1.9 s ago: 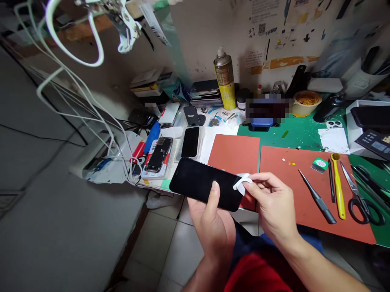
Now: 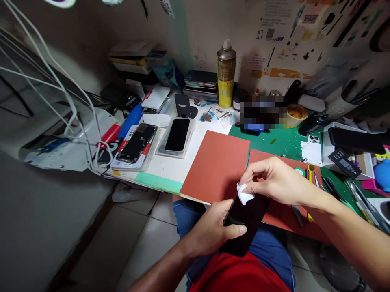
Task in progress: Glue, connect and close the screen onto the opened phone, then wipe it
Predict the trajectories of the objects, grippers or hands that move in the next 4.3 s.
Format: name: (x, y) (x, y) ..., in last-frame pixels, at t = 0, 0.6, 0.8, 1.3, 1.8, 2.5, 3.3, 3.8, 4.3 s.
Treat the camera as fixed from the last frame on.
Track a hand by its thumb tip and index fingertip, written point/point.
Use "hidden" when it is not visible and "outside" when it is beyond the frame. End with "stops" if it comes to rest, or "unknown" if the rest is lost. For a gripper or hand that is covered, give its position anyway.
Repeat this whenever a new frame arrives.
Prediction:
black smartphone: (245, 221) (222, 180) (216, 186) (228, 194) (233, 197) (243, 208) (245, 214) (251, 217) (237, 187)
small white wiping cloth: (244, 193) (258, 194) (246, 208) (241, 188) (242, 178) (247, 186) (239, 190) (251, 191) (271, 184)
left hand: (250, 231)/(246, 220) (215, 189)/(214, 173) (217, 180)/(211, 169) (232, 191)/(227, 180) (237, 196)/(232, 181) (247, 208)/(245, 196) (250, 212)/(249, 205) (255, 218)/(253, 216) (186, 174)/(222, 175)
right hand: (244, 188)/(247, 192) (259, 194)/(262, 189) (249, 207)/(249, 205) (242, 184)/(243, 184) (245, 177)/(248, 176) (244, 182)/(245, 184) (246, 186)/(245, 191) (248, 187)/(248, 191) (273, 182)/(274, 181)

